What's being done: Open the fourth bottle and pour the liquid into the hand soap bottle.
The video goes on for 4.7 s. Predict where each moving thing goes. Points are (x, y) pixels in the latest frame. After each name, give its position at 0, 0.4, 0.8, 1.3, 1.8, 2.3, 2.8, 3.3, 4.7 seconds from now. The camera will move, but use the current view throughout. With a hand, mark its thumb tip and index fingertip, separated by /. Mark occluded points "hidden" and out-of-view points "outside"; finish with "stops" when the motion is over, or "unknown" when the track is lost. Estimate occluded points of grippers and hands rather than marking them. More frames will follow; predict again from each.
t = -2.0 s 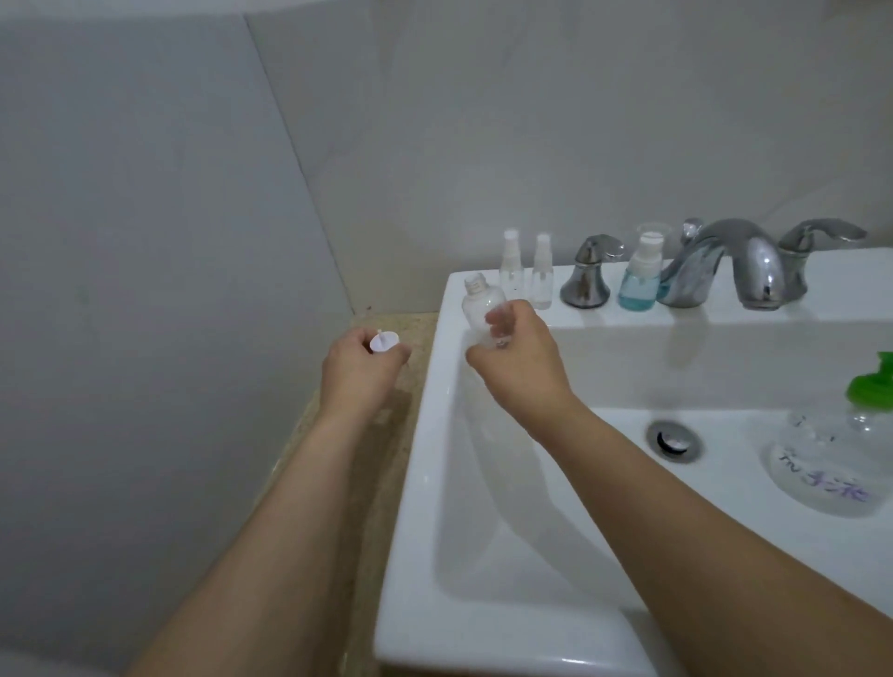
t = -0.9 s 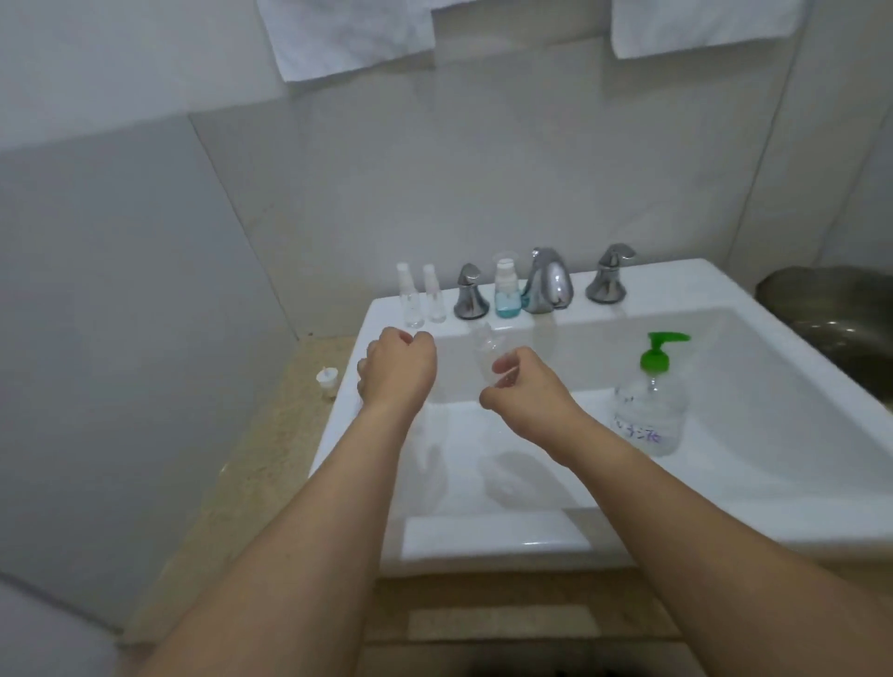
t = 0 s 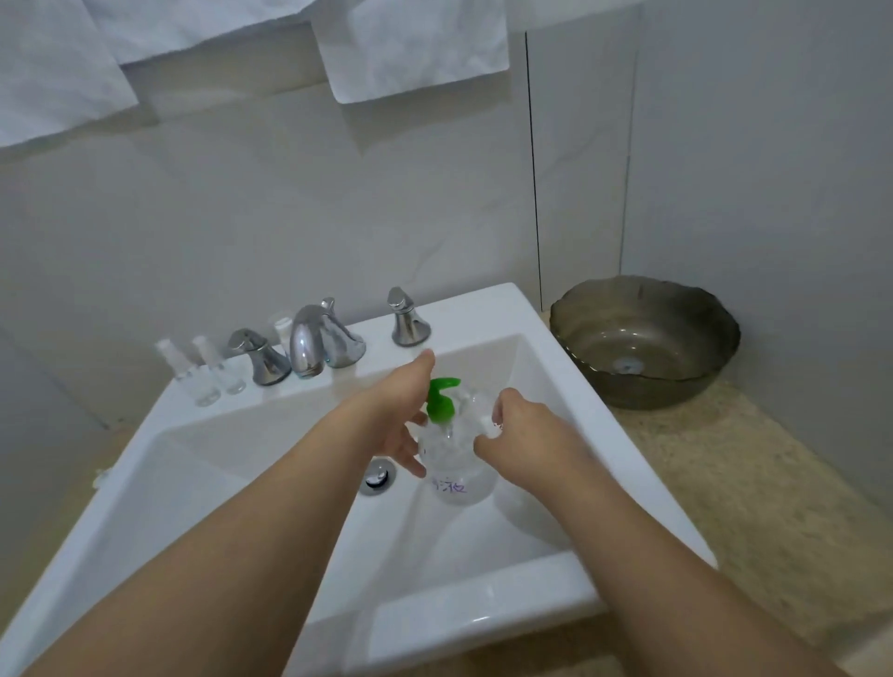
left hand: (430, 361)/(432, 400) (442, 380)/(456, 401) (447, 378)/(458, 399) (459, 363)/(456, 405) (453, 378)/(460, 410) (449, 367)/(444, 409) (448, 365)/(437, 405) (441, 382)/(450, 408) (445, 379)/(456, 400)
right hand: (480, 430)/(499, 414) (481, 433)/(498, 419) (481, 433)/(502, 420) (474, 422)/(496, 408) (473, 430)/(497, 417) (457, 431)/(486, 413) (449, 422)/(482, 408) (461, 439)/(488, 434) (466, 438)/(491, 429)

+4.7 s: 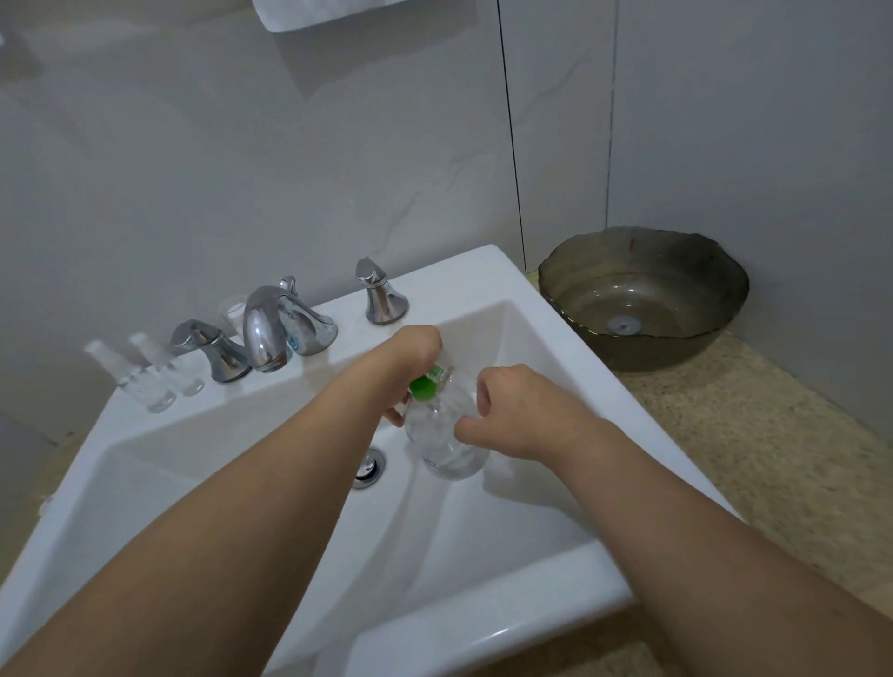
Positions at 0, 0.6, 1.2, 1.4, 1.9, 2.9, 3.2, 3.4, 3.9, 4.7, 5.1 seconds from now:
left hand: (430, 357)/(443, 379) (439, 347)/(450, 372) (442, 338)/(453, 368) (444, 328)/(455, 364) (445, 350)/(461, 375) (443, 349)/(459, 373) (446, 349)/(461, 372) (444, 345)/(453, 369) (443, 339)/(451, 364) (444, 333)/(452, 364) (444, 343)/(454, 371)

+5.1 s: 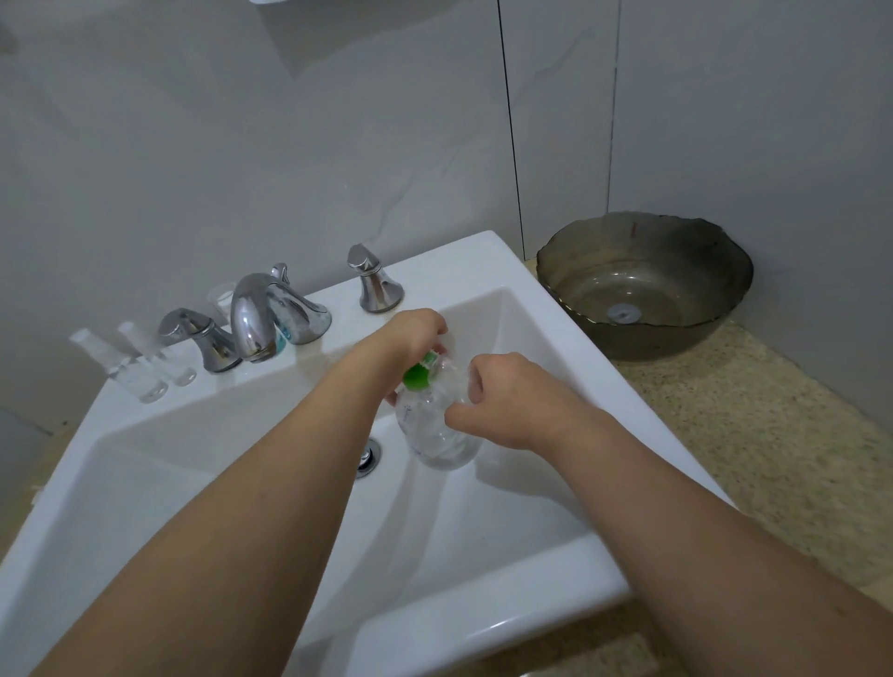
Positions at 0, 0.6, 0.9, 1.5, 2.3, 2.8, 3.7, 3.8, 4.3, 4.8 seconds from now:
left hand: (439, 332)/(450, 360) (440, 324)/(450, 356) (437, 318)/(445, 341) (434, 340)/(451, 357) (434, 332)/(440, 358) (442, 321)/(446, 358) (438, 326)/(442, 356) (432, 319)/(435, 351) stops

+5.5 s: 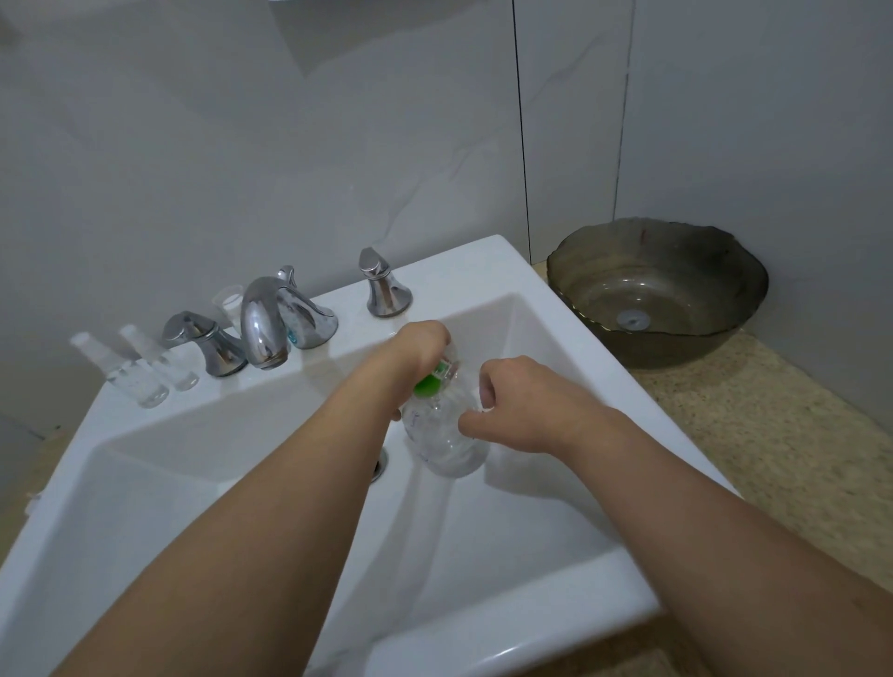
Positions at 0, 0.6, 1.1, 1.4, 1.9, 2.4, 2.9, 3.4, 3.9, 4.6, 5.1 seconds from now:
left hand: (441, 344)/(449, 359) (441, 324)/(462, 348) (435, 354)/(459, 365) (435, 348)/(455, 359) (450, 324)/(454, 354) (448, 333)/(447, 354) (444, 315)/(453, 353) (446, 327)/(445, 349) (448, 318)/(457, 355) (443, 330)/(450, 358) (442, 304)/(457, 349)

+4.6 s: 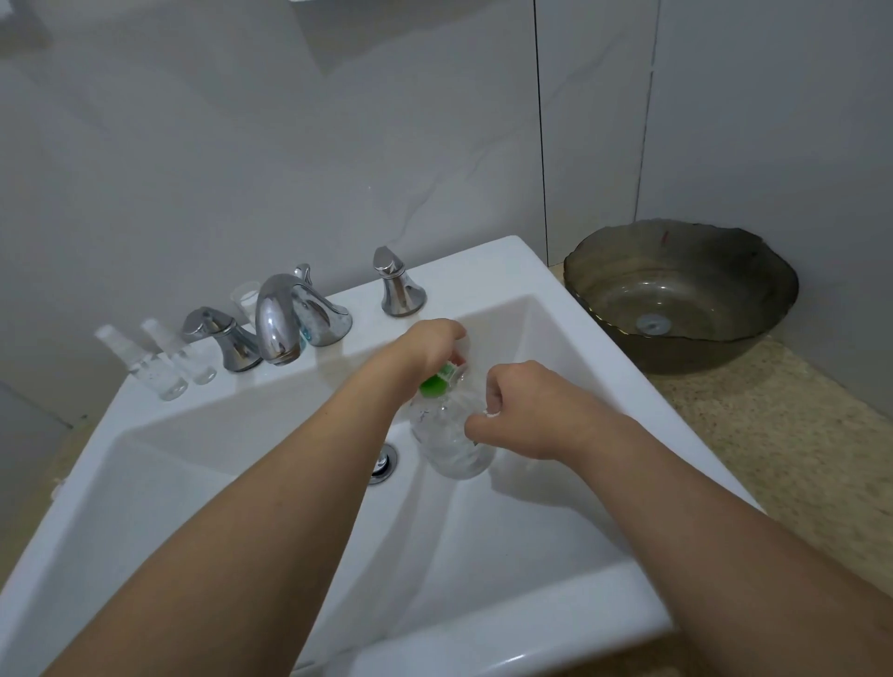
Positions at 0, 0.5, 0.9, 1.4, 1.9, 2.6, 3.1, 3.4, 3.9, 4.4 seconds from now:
left hand: (456, 330)/(462, 359) (456, 305)/(470, 350) (456, 330)/(471, 366) (454, 331)/(466, 359) (454, 323)/(463, 361) (455, 329)/(461, 363) (439, 347)/(455, 361) unknown
right hand: (471, 420)/(497, 409) (467, 410)/(492, 402) (469, 420)/(495, 411) (469, 421)/(493, 410) (464, 415)/(489, 407) (467, 414)/(492, 406) (470, 418)/(498, 408) (468, 419)/(495, 407) (468, 417)/(494, 406) (462, 409)/(484, 389)

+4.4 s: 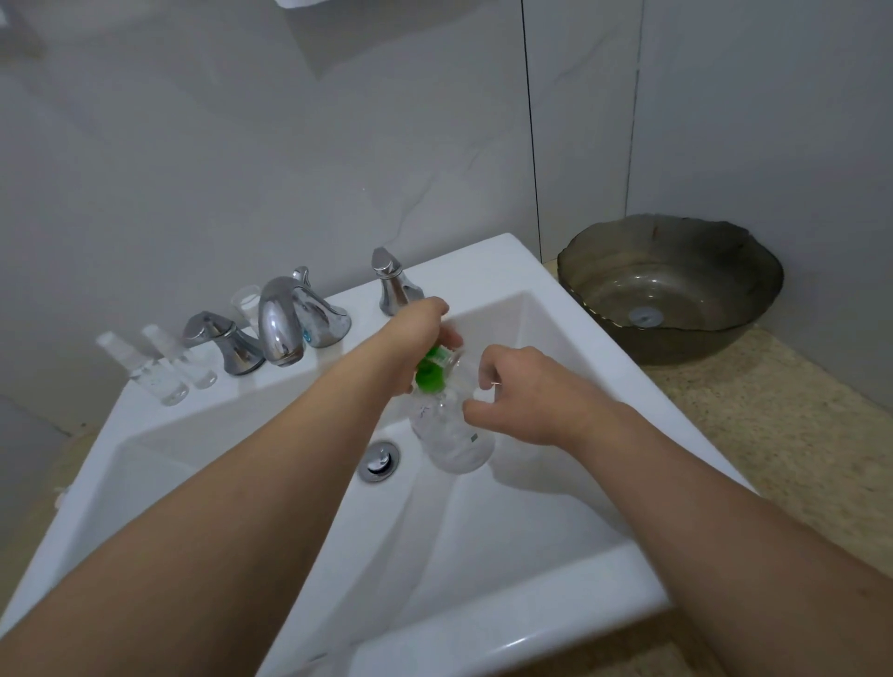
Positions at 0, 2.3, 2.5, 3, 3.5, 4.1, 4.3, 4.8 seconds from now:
left hand: (445, 307)/(465, 345) (443, 341)/(452, 349) (438, 345)/(456, 358) (447, 317)/(456, 349) (441, 336)/(455, 354) (448, 318)/(446, 346) (447, 316)/(444, 343) (441, 351)/(452, 363)

